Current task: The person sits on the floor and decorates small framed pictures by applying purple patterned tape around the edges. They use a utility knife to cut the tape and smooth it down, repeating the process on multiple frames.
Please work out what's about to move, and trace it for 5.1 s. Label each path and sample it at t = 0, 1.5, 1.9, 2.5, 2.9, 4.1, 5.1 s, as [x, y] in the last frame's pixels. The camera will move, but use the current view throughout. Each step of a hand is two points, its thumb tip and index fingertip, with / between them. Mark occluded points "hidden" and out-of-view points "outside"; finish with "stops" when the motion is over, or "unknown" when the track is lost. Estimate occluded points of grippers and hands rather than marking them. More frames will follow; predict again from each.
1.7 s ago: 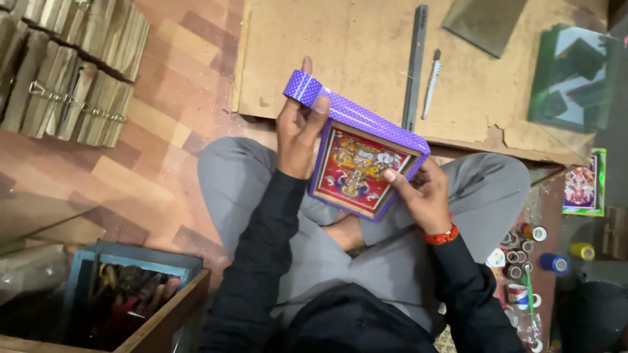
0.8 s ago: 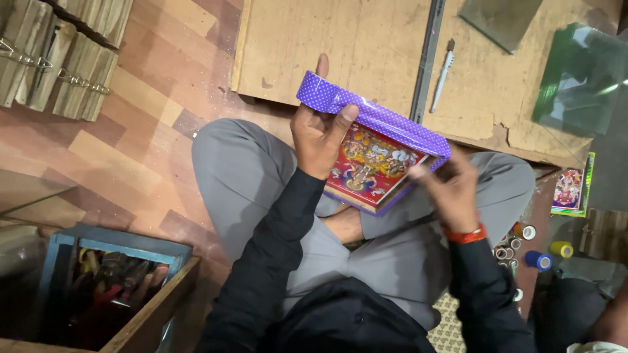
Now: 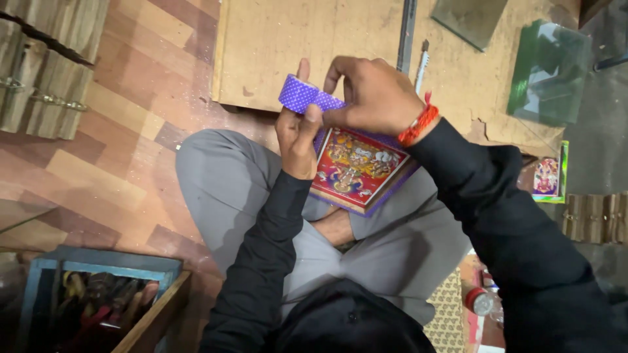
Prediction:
framed deity picture with purple taped border: [359, 165] [365, 175] [360, 176] [350, 176] [347, 176] [351, 178] [352, 162]
purple dotted tape roll: [297, 94] [274, 138] [275, 147] [269, 149] [267, 152] [248, 148] [256, 135]
narrow clear glass strip: hidden [389, 59] [378, 52] [350, 31] [351, 53] [355, 73] hidden
left hand: [316, 108]/[304, 70] [321, 143]/[276, 107] [338, 165]/[268, 117] [337, 168]/[258, 121] [338, 168]/[261, 125] [334, 171]/[245, 129] [298, 139]/[256, 115]
right hand: [326, 119]/[338, 90] [418, 93]/[421, 71] [395, 72]/[396, 59] [312, 132]/[317, 111] [322, 112]/[328, 91] [362, 92]/[358, 67] [320, 162]/[311, 139]

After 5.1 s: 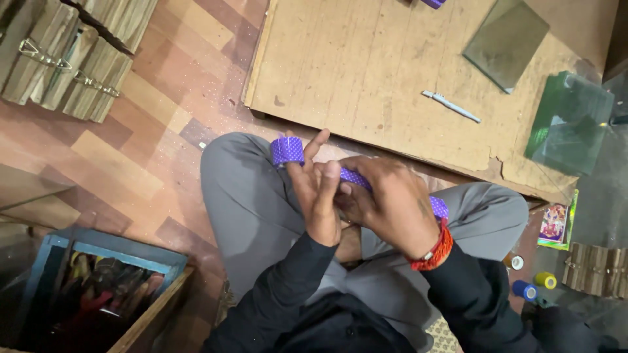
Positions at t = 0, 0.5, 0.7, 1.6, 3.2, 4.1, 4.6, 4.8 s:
framed deity picture with purple taped border: [385, 194] [401, 211] [401, 210] outside outside stops
purple dotted tape roll: [287, 151] [284, 148] [284, 146] [285, 42] hidden [288, 22] stops
wooden framed red deity picture: hidden hidden hidden hidden outside [345, 95] stops
silver glass cutter: [451, 106] [451, 106] [451, 106] [451, 106] [457, 85] [452, 108] stops
left hand: [330, 162]/[288, 131] [343, 169]/[289, 131] [340, 170]/[291, 130] [314, 72]/[286, 60] outside [350, 126]/[352, 91] [281, 87]/[292, 73] [280, 96]/[290, 79]
right hand: [348, 187]/[342, 164] [424, 227]/[425, 200] [423, 225]/[433, 209] outside [448, 106]/[444, 97] [551, 58]/[548, 48] [394, 119]/[397, 105] [383, 132]/[394, 119]

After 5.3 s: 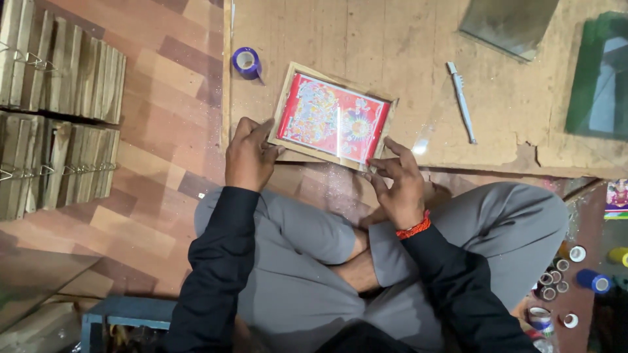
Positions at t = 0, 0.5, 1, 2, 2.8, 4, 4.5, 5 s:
purple dotted tape roll: [246, 63] [246, 63] [246, 63] [355, 166] [383, 194] [380, 187] [379, 183] [380, 179]
clear glass pane: [329, 124] [331, 121] [333, 117] stops
left hand: [280, 150]/[271, 119] [277, 147]/[273, 118] [282, 141]/[274, 114] [353, 187]/[346, 136] [265, 136]/[261, 142] [266, 133]/[261, 140] [267, 133]/[260, 140] [270, 139]/[254, 128]
right hand: [369, 175]/[372, 160] [369, 175]/[372, 160] [370, 175]/[370, 161] [367, 182]/[367, 168] [383, 207]/[383, 188] [388, 204]/[373, 176] [388, 201]/[374, 176] [373, 165]/[359, 147]

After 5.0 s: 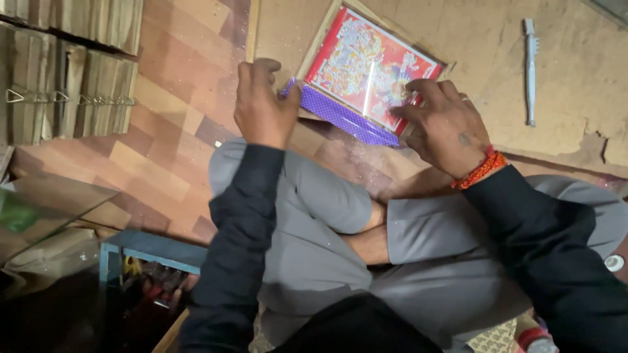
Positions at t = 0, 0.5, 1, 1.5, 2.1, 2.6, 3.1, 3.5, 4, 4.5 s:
wooden framed red deity picture: [373, 73] [373, 71] [374, 70] [370, 93] [367, 93] [369, 91] [367, 90] [364, 93] [395, 104] [434, 201]
clear glass pane: [373, 73] [374, 71] [375, 71] [370, 94] [366, 93] [368, 92] [365, 91] [364, 95] [395, 105] [428, 214]
left hand: [295, 91]/[279, 76] [386, 205]/[391, 137] [305, 82]/[297, 43] [314, 130]/[313, 103] [302, 131]/[312, 103] [294, 129]/[312, 106] [296, 133]/[313, 104] [313, 141]/[314, 100] [338, 154]/[329, 125] [407, 199]/[380, 162]
right hand: [406, 135]/[394, 112] [425, 133]/[393, 110] [415, 131]/[396, 112] [392, 148]/[397, 127] [393, 147]/[395, 126] [321, 134]/[303, 77] [344, 141]/[344, 80] [373, 183]/[375, 162] [387, 126]/[398, 113] [467, 230]/[483, 162]

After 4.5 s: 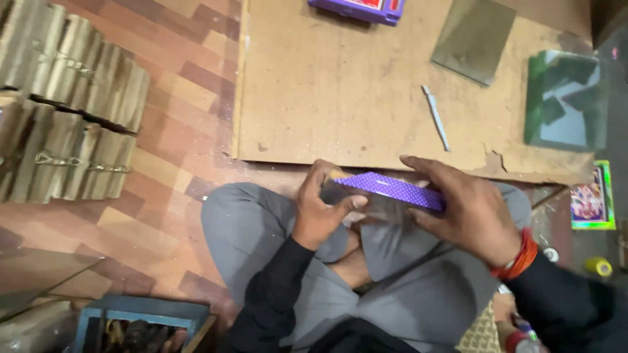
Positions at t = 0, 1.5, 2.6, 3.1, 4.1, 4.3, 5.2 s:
purple dotted tape roll: [371, 180] [371, 180] hidden [371, 180] [397, 204] [386, 203] [351, 204]
wooden framed red deity picture: [388, 196] [376, 194] [335, 165] [318, 134] [335, 125] stops
clear glass pane: [385, 204] [379, 203] [335, 165] [318, 134] [335, 125] stops
left hand: [368, 199]/[345, 177] [337, 189]/[321, 169] [302, 182]/[297, 171] [301, 161]/[301, 154] [367, 210]/[371, 196] [377, 221]/[370, 201] [330, 178]/[320, 184]
right hand: [416, 214]/[412, 161] [453, 211]/[455, 196] [449, 156]/[458, 140] [375, 203]/[371, 180] [397, 224]/[404, 209] [387, 227]/[381, 217] [346, 218]/[343, 188]

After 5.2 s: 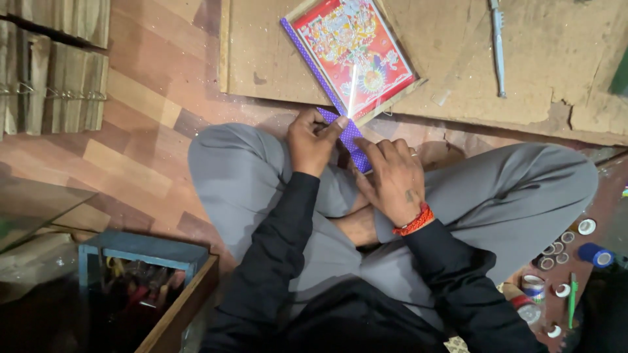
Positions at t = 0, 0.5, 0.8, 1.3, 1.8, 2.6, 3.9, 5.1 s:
purple dotted tape roll: [363, 162] [362, 164] [362, 163] [353, 142] [345, 136] [308, 130] [278, 150] [276, 158]
wooden framed red deity picture: [353, 54] [353, 54] [353, 54] [346, 50] [343, 49] [331, 93] [301, 222] [319, 228]
clear glass pane: [353, 54] [353, 54] [353, 54] [346, 50] [343, 49] [333, 134] hidden hidden
left hand: [343, 120]/[329, 127] [342, 119]/[334, 124] [343, 119]/[332, 127] [336, 111]/[333, 123] [323, 94]/[335, 96] [324, 139]/[308, 132] [278, 170]/[269, 151] [250, 205]/[276, 128]
right hand: [356, 173]/[356, 138] [356, 173]/[354, 131] [357, 173]/[355, 131] [350, 121]/[354, 102] [344, 121]/[350, 95] [321, 104]/[283, 94] [325, 213]/[329, 174] [330, 210]/[333, 190]

